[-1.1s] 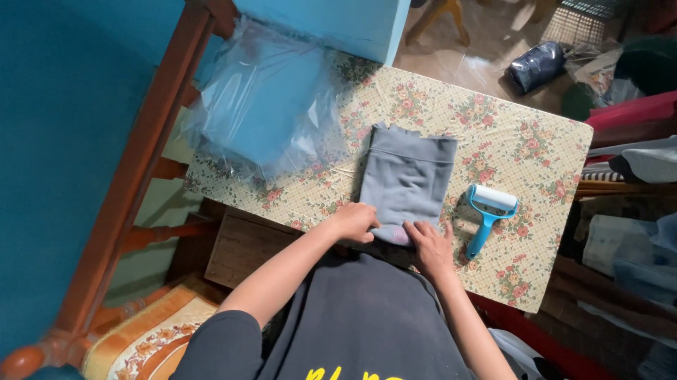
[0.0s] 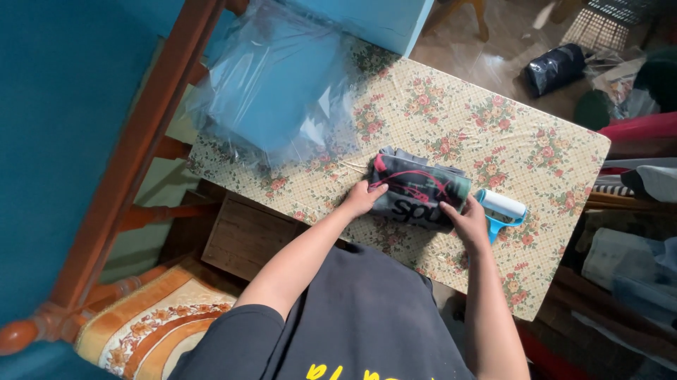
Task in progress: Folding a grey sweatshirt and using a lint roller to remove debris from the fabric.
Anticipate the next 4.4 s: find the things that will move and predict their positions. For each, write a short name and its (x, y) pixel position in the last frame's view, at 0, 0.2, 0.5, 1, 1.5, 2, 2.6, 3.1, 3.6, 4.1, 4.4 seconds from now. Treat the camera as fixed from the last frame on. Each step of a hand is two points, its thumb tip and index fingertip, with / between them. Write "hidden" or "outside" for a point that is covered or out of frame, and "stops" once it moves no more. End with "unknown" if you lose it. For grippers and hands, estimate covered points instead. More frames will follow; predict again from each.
grey printed sweatshirt: (417, 190) (420, 186) (418, 188) (422, 187) (421, 216) (427, 243) (417, 218) (411, 197) (422, 204) stops
blue lint roller: (498, 221) (498, 221) (498, 221) (498, 221) (498, 221) (498, 221) (498, 221) (498, 221) (501, 220) (501, 227) (432, 245)
left hand: (388, 186)/(375, 192) (391, 183)/(379, 164) (408, 202)/(413, 176) (400, 198)/(373, 164) (391, 216)/(395, 190) (400, 246)/(415, 217) (400, 200)/(394, 184) (406, 216)/(417, 193) (381, 197)/(367, 163) (412, 208)/(408, 172) (402, 259)/(415, 235)
right hand: (435, 201)/(446, 191) (440, 194)/(468, 179) (414, 197)/(430, 174) (419, 199)/(473, 185) (420, 245)/(443, 212) (414, 280)/(443, 197) (481, 195)/(462, 199) (396, 210)/(413, 187) (478, 234)/(513, 233) (480, 240)/(494, 236) (426, 260)/(434, 251)

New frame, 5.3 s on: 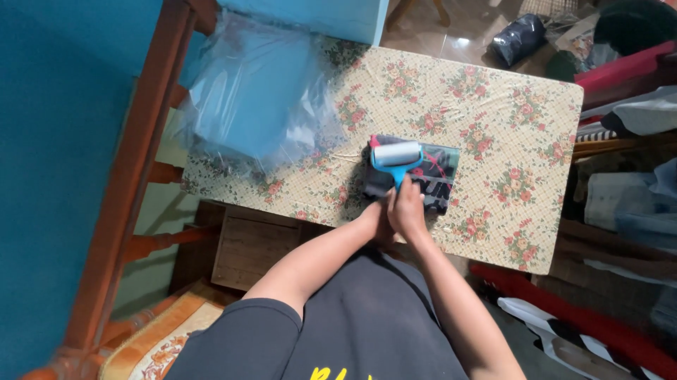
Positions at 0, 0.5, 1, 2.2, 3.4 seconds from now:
grey printed sweatshirt: (413, 175) (413, 175) (414, 175) (411, 154) (404, 161)
blue lint roller: (398, 170) (496, 180) stops
left hand: (398, 236)/(408, 215) (414, 203)/(412, 200) (403, 192)/(401, 195) (370, 147)/(357, 151) (378, 144)/(377, 143)
right hand: (395, 190)/(405, 172) (480, 199)/(497, 187) (450, 190)/(472, 183) (425, 166)/(444, 143) (436, 149)/(440, 144)

